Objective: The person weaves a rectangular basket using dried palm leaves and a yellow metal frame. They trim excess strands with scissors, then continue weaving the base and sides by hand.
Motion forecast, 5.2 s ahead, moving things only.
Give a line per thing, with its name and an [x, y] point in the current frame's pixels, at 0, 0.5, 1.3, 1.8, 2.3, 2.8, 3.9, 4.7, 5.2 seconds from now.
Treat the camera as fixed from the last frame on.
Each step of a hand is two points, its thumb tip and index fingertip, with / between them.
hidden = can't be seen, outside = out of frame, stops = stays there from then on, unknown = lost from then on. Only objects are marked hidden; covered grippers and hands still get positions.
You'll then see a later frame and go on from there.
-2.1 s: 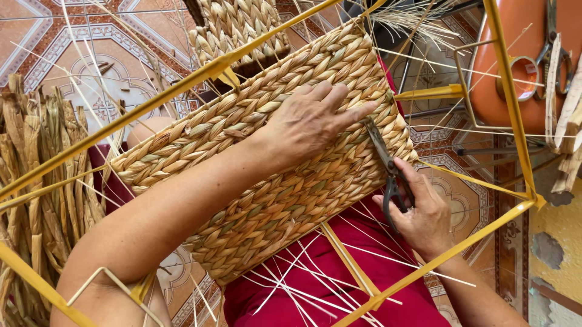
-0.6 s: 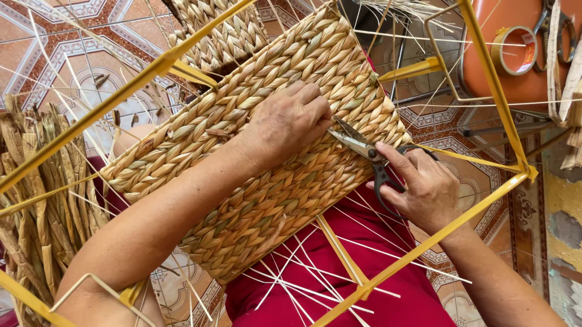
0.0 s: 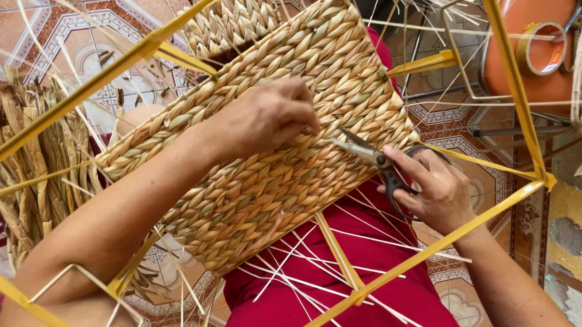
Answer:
woven basket base on a yellow metal frame: [264, 138] [262, 139] [263, 135] [263, 133] [260, 135] [264, 128] stops
black-handled scissors: [382, 161] [362, 165] [357, 162] [352, 159] [360, 147] [344, 160] [305, 168] [267, 180] [264, 179]
left hand: [314, 127]/[316, 120] [311, 154]/[298, 145] [295, 153]/[284, 145] [303, 139]/[288, 138] [283, 118]/[277, 114] [274, 161]/[269, 154] [139, 165]/[145, 161] [172, 239]/[170, 225] [188, 213]/[183, 193]
right hand: [384, 186]/[387, 147] [379, 187]/[362, 151] [384, 184]/[355, 149] [379, 180]/[350, 148] [375, 171]/[360, 135] [373, 179]/[337, 147] [339, 183]/[297, 158] [304, 190]/[254, 174] [296, 196]/[254, 173]

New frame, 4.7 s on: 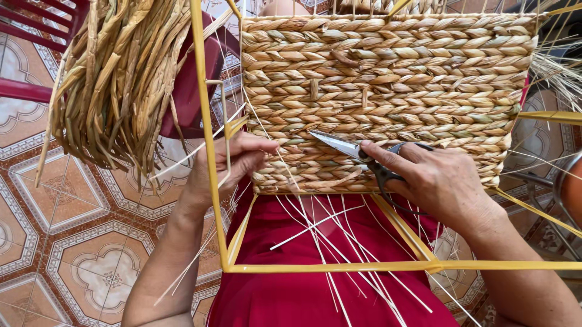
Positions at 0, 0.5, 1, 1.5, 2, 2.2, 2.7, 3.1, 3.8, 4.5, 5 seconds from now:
woven basket base on a yellow metal frame: [382, 105] [384, 105] [385, 101] [386, 101] [386, 101] [439, 200] [473, 250] [451, 234] [362, 96] [392, 90] [387, 91]
black-handled scissors: [365, 155] [363, 153] [363, 153] [381, 156] [374, 163] [412, 232] [433, 291] [421, 270] [408, 155] [403, 167] [371, 175]
left hand: [260, 153]/[269, 139] [284, 139]/[298, 119] [290, 141]/[309, 120] [298, 152]/[307, 130] [315, 152]/[308, 152] [357, 210]/[349, 206] [393, 260]/[386, 255] [386, 230]/[377, 229] [296, 156]/[296, 145] [298, 170]/[296, 156] [296, 171]/[291, 167]
right hand: [387, 185]/[363, 143] [381, 185]/[361, 142] [383, 187]/[363, 143] [404, 178]/[379, 142] [405, 191]/[376, 155] [435, 257]/[415, 217] [462, 305]/[439, 278] [442, 292]/[422, 255] [422, 183]/[416, 139] [431, 196]/[407, 155] [401, 195]/[365, 161]

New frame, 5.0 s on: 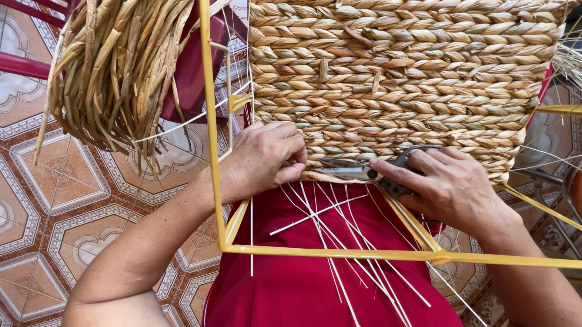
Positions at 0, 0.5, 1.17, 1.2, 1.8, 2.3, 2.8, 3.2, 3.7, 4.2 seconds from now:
black-handled scissors: [374, 174] [362, 168] [367, 161] [367, 161] [331, 166] [317, 171] [331, 165] [389, 156] [338, 169] [330, 173]
left hand: [298, 165]/[293, 160] [306, 170]/[297, 163] [280, 155]/[279, 152] [279, 160]/[278, 154] [260, 177]/[257, 165] [258, 178]/[255, 167] [263, 165]/[262, 158] [294, 182]/[294, 170] [271, 173]/[277, 171] [285, 165]/[286, 161]
right hand: [402, 196]/[369, 159] [394, 191]/[351, 155] [397, 187]/[357, 146] [397, 187]/[356, 147] [358, 188]/[318, 151] [343, 195]/[302, 154] [356, 188]/[324, 154] [414, 184]/[384, 141] [369, 192]/[325, 155] [359, 197]/[319, 159]

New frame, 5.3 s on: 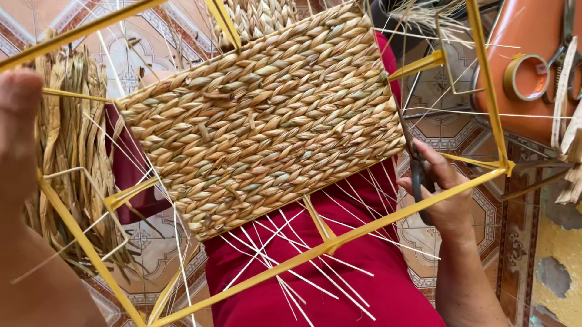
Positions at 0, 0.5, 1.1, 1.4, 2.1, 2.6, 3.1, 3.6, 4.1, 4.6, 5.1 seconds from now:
woven basket base on a yellow metal frame: [268, 127] [273, 42] outside outside [274, 73] [280, 96] [274, 114] [277, 118] [269, 125] [279, 105] [279, 125]
black-handled scissors: [416, 163] [476, 76] [446, 92] [448, 102] outside outside [534, 177] [434, 211] [359, 123] [346, 123] [358, 121]
left hand: [53, 95]/[52, 71] [1, 59]/[48, 76] outside [119, 204]/[134, 168] [373, 269]/[395, 248] [109, 204]/[135, 164] [166, 279]/[200, 245] [151, 297]/[192, 242] [174, 306]/[192, 251] [171, 196]/[191, 141] [333, 75]/[334, 65]
right hand: [398, 181]/[419, 140] [461, 108]/[490, 63] [415, 139]/[432, 74] [413, 151]/[425, 86] outside outside [525, 207]/[513, 170] [431, 231]/[421, 202] [362, 152]/[363, 111] [351, 153]/[347, 114] [354, 155]/[366, 110]

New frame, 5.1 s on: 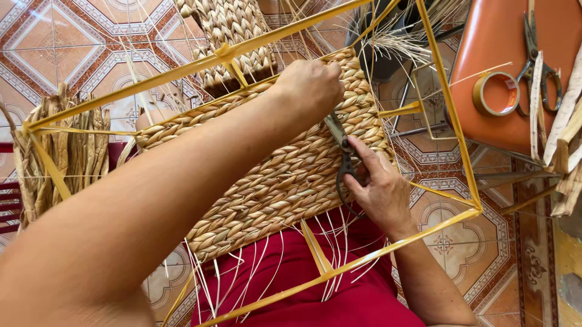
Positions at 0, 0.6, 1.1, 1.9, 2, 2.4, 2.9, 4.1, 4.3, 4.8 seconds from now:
woven basket base on a yellow metal frame: [268, 156] [270, 158] [270, 159] [276, 155] [276, 155] [276, 155] [276, 155] [278, 150] [281, 153] [289, 157]
black-handled scissors: [346, 146] [353, 136] [342, 129] [328, 147] [312, 154] [265, 166] [264, 159] [265, 131] [279, 143] [276, 155]
left hand: [317, 105]/[318, 94] [327, 83]/[319, 83] [331, 87]/[323, 88] [271, 154]/[265, 150] [206, 159]/[207, 153] outside [103, 226]/[115, 208] [145, 153]/[141, 147] [178, 161]/[179, 153] [212, 157]/[205, 155]
right hand: [346, 179]/[353, 136] [352, 169]/[359, 127] [346, 162]/[350, 120] [336, 174]/[330, 135] [324, 180]/[312, 142] [292, 186]/[262, 154] [290, 180]/[259, 149] [288, 152]/[254, 124] [309, 158]/[274, 130] [305, 170]/[272, 142]

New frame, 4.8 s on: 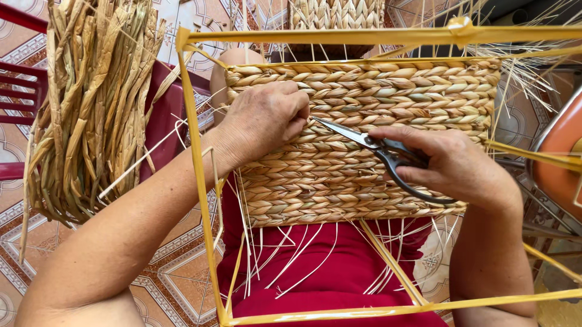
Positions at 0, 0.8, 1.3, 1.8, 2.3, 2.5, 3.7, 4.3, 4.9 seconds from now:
black-handled scissors: [372, 142] [355, 156] [356, 156] [357, 158] [376, 155] [374, 156] [424, 160] [423, 183] [371, 203]
left hand: [302, 119]/[296, 113] [300, 117]/[296, 113] [301, 119]/[298, 116] [305, 127]/[299, 119] [303, 119]/[294, 120] [303, 121]/[295, 123] [283, 126]/[306, 120] [195, 107]/[200, 106] [250, 221]/[258, 212]
right hand: [397, 169]/[376, 128] [372, 191]/[362, 146] [371, 187]/[363, 147] [372, 189]/[364, 148] [384, 186]/[384, 146] [383, 187]/[384, 147] [411, 175]/[434, 142] [424, 212]/[431, 168] [401, 230]/[365, 190]

